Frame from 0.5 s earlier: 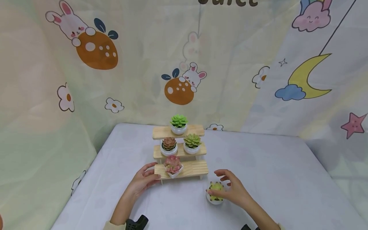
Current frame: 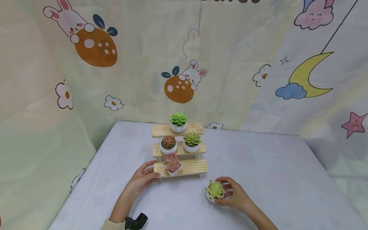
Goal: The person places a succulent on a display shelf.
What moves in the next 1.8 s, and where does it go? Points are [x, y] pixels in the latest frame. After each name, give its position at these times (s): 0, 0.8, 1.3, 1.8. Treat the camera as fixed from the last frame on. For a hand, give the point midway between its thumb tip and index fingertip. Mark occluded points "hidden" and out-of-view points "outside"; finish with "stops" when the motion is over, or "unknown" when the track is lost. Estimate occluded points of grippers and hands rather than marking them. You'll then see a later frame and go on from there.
pale yellow-green succulent in white pot: [215, 191] [214, 189] [210, 179] [197, 170]
right hand: [217, 192] [215, 190] [210, 179] [199, 170]

